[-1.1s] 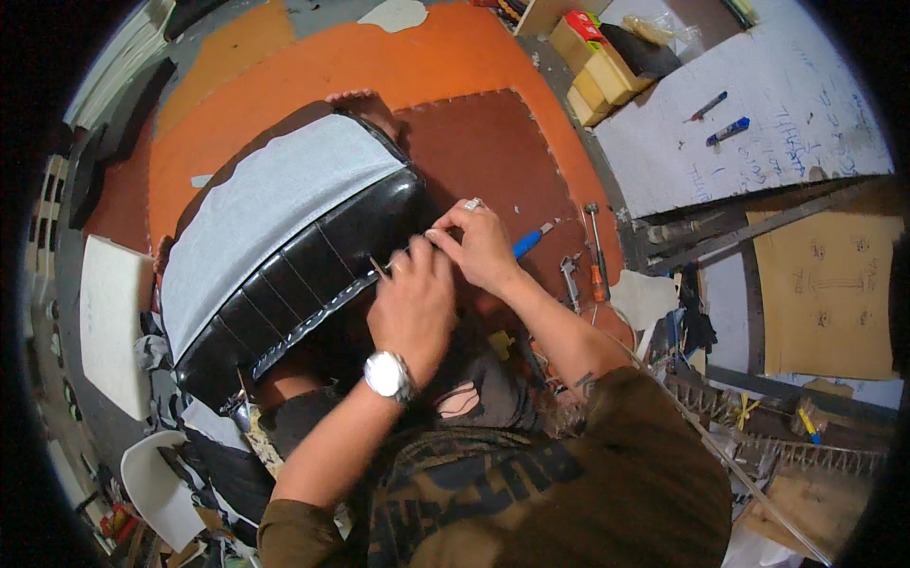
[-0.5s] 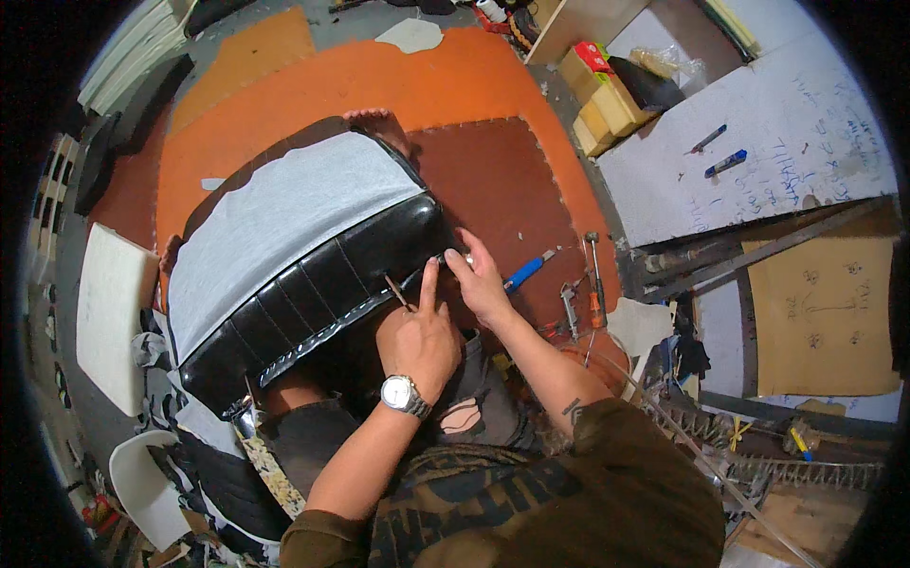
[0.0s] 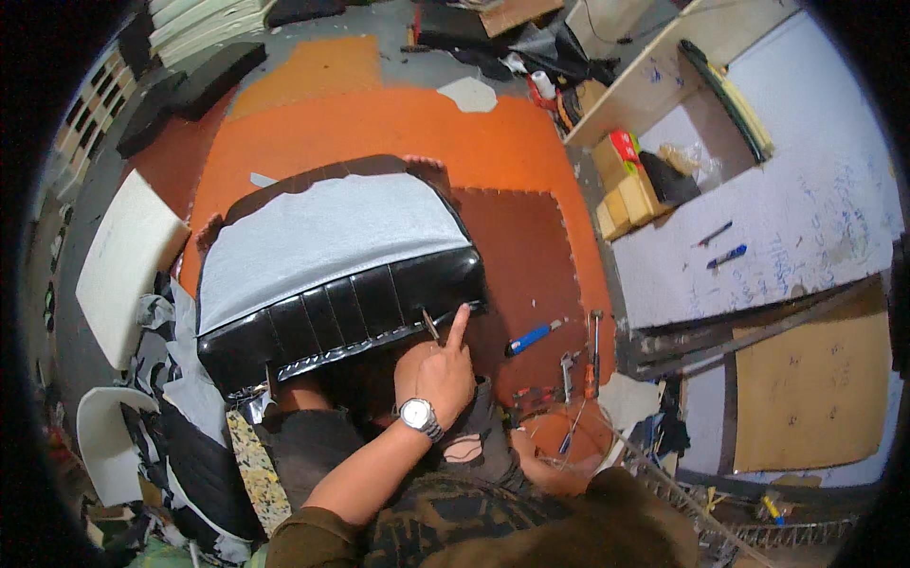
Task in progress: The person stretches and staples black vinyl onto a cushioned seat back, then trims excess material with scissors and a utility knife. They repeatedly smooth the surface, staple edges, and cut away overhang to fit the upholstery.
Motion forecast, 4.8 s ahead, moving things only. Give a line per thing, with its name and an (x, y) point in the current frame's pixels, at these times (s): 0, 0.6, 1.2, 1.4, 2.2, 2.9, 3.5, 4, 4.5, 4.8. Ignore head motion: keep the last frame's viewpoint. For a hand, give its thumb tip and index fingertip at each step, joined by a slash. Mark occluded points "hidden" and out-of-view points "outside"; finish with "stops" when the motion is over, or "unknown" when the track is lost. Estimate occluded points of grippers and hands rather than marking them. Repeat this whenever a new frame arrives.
yellow and black pneumatic staple gun: hidden (534, 382) (495, 315) (501, 317) (505, 320) (471, 324) (507, 397) hidden hidden hidden
black vinyl seat back with grey fabric panel: (338, 277) (339, 283) (344, 284) (342, 284) (340, 284) (342, 284) (345, 281) (345, 281) (312, 309) (308, 309)
left hand: (464, 362)/(459, 316) (460, 354)/(463, 307) (465, 362)/(465, 320) (467, 381)/(459, 358) (463, 377)/(451, 359) (465, 392)/(454, 364) (167, 388)/(179, 378) (241, 409)/(262, 382) (309, 431)/(303, 418) (323, 417)/(319, 401)
right hand: (506, 452)/(515, 449) (532, 394)/(540, 379) (508, 331)/(515, 341) (506, 335)/(512, 343) (498, 334)/(506, 343) (472, 347)/(484, 355) (498, 407)/(509, 381) (495, 350)/(498, 334) (330, 420)/(320, 413) (330, 415)/(323, 409)

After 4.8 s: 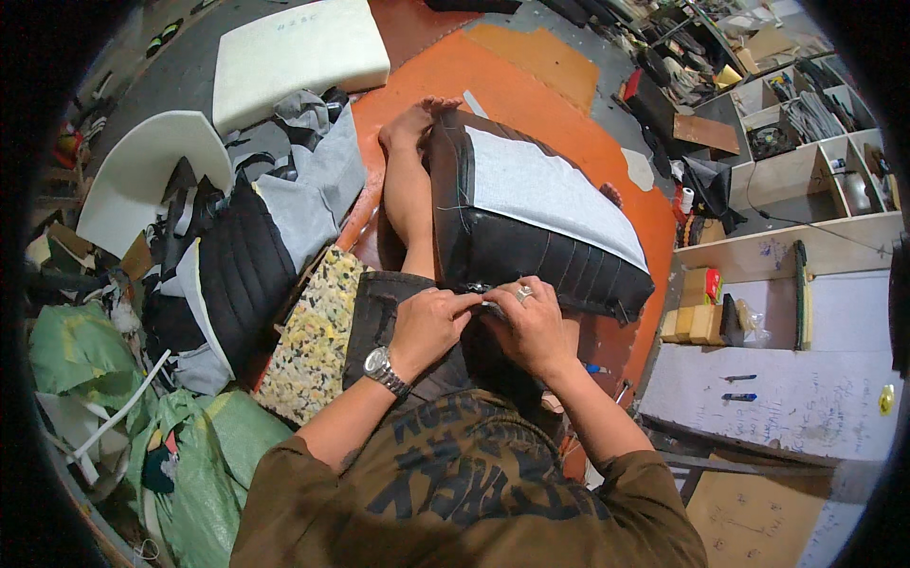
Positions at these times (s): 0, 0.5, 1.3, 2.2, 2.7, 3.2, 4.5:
yellow and black pneumatic staple gun: hidden hidden (534, 414) (568, 383) (589, 377) stops
large metal scissors: hidden hidden hidden hidden (512, 445) (523, 493) (509, 367)
black vinyl seat back with grey fabric panel: (543, 227) (546, 227) (557, 243) (554, 240) (553, 247) (564, 244) (557, 232)
small grey fabric scrap: hidden hidden hidden hidden hidden (432, 306) (394, 322)
left hand: (470, 310)/(477, 295) (465, 298)/(462, 291) (451, 283)/(437, 283) (419, 274)/(405, 285) (413, 291)/(401, 287) (424, 308)/(420, 324) (388, 322)/(391, 342)
right hand: (491, 312)/(489, 303) (497, 297)/(495, 282) (524, 431)/(530, 431) (563, 398)/(581, 381) (504, 470)/(510, 463) (526, 494)/(530, 485) (511, 398)/(500, 377)

